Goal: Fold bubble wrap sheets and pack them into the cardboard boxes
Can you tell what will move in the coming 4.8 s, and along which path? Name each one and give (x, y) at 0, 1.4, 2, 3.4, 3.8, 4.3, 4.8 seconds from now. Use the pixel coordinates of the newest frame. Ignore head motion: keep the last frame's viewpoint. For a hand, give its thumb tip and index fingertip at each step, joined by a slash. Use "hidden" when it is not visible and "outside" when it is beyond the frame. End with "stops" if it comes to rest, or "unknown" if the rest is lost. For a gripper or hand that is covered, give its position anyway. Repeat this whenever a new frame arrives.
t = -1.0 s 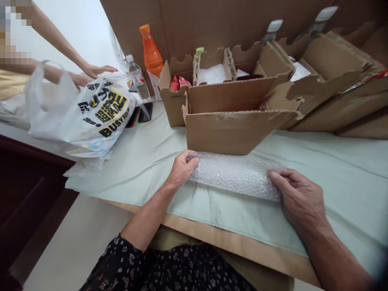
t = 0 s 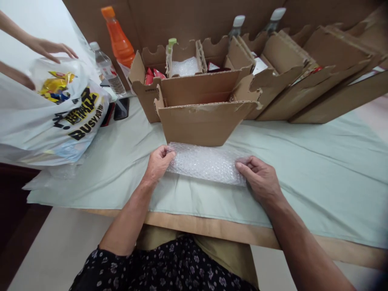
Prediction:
bubble wrap sheet: (206, 163) (204, 193) (203, 187) (200, 175) (201, 175) (200, 174) (200, 181)
left hand: (175, 154)/(173, 152) (199, 235)/(201, 195) (181, 199)/(190, 199) (193, 202)/(197, 191) (188, 189)/(193, 185) (190, 185)/(193, 179) (190, 186)/(194, 180)
right hand: (235, 163)/(237, 164) (212, 232)/(210, 210) (226, 225)/(236, 201) (208, 194)/(201, 188) (206, 190)/(203, 184) (207, 191)/(203, 186) (209, 189)/(205, 181)

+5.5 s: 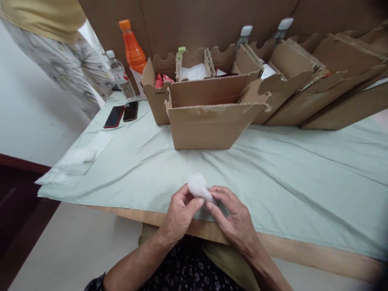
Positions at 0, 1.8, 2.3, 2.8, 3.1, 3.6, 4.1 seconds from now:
bubble wrap sheet: (199, 188) (222, 194) (233, 102) (224, 113) stops
open cardboard box with red snack packets: (209, 116) (211, 121) (211, 123) (212, 120) (212, 120) (212, 123) (227, 132)
left hand: (204, 197)/(205, 191) (180, 141)/(189, 133) (182, 145)/(188, 132) (175, 144)/(158, 118) (183, 145)/(172, 126) (183, 146)/(181, 133) (186, 152)/(181, 140)
right hand: (210, 200)/(206, 194) (233, 192)/(230, 193) (239, 98)/(241, 100) unknown

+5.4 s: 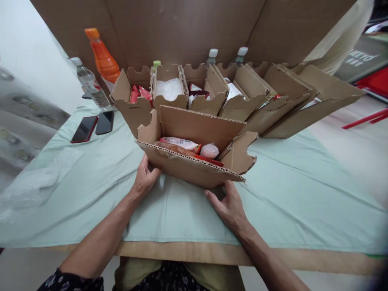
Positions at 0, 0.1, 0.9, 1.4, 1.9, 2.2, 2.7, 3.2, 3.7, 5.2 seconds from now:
open cardboard box with red snack packets: (193, 154) (192, 153) (108, 145) (108, 140) (93, 132) (92, 127) (97, 116) (97, 107) stops
left hand: (160, 169)/(159, 155) (159, 169)/(158, 156) (88, 143)/(87, 137) (87, 144)/(93, 145) (78, 141)/(91, 142) (70, 139)/(89, 138) (102, 144)/(98, 140) (115, 147)/(107, 132) (121, 148)/(118, 131) (135, 162)/(136, 149)
right hand: (207, 188)/(212, 179) (206, 190)/(211, 180) (136, 201)/(132, 169) (141, 168)/(136, 155) (125, 162)/(126, 154) (126, 156)/(128, 148) (130, 145)/(129, 143) (132, 150)/(127, 149) (129, 135)/(125, 128) (143, 156)/(141, 148)

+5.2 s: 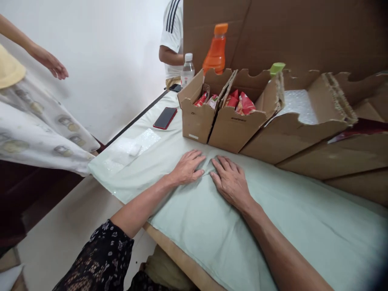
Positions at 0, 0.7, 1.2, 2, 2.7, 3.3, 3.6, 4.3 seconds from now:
curled bubble wrap sheet: (126, 151) (126, 152) (142, 155) (168, 178) (168, 178) (186, 175) (177, 177) (132, 153)
flat bubble wrap sheet: (127, 160) (127, 160) (127, 160) (145, 164) (132, 167) stops
left hand: (201, 172)/(205, 159) (132, 151)/(132, 142) (130, 147)/(130, 142) (147, 159)/(144, 149) (151, 168)/(158, 151) (163, 159)/(164, 156) (157, 166)/(156, 164) (117, 157)/(105, 146)

